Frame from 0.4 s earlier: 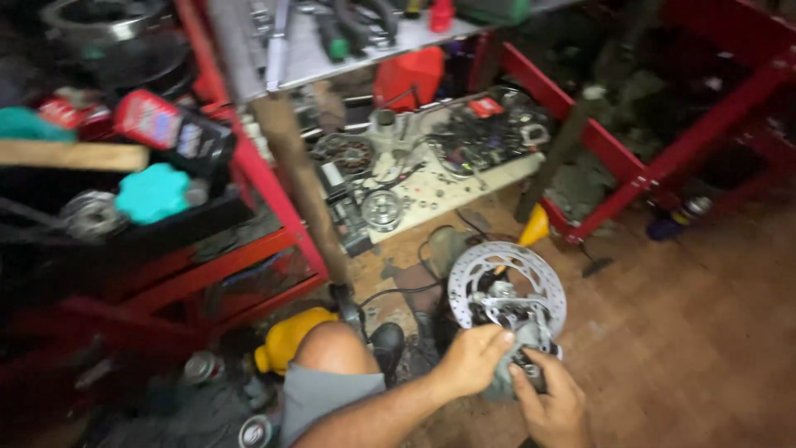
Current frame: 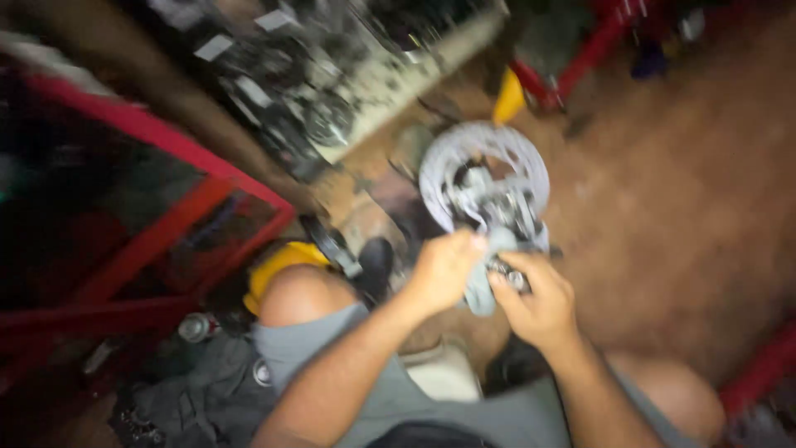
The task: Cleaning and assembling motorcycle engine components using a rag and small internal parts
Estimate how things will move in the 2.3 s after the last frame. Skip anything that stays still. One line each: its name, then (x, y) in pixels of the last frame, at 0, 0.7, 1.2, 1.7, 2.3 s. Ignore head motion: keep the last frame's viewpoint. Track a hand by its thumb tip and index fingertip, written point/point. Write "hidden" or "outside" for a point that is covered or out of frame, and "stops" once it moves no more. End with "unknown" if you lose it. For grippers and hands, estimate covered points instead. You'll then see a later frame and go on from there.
gray cloth rag: (489, 265) (419, 213) stops
small metal valve spring: (500, 265) (522, 255) (511, 250) (536, 251) (511, 240)
silver cylindrical metal shaft: (516, 279) (538, 265) (536, 256) (545, 281) (528, 250)
left hand: (480, 247)/(473, 257) (379, 194)/(395, 208) stops
right hand: (493, 276)/(502, 256) (516, 264)/(527, 249) (511, 257)/(519, 245) (546, 248)/(534, 249) (510, 250)/(520, 249)

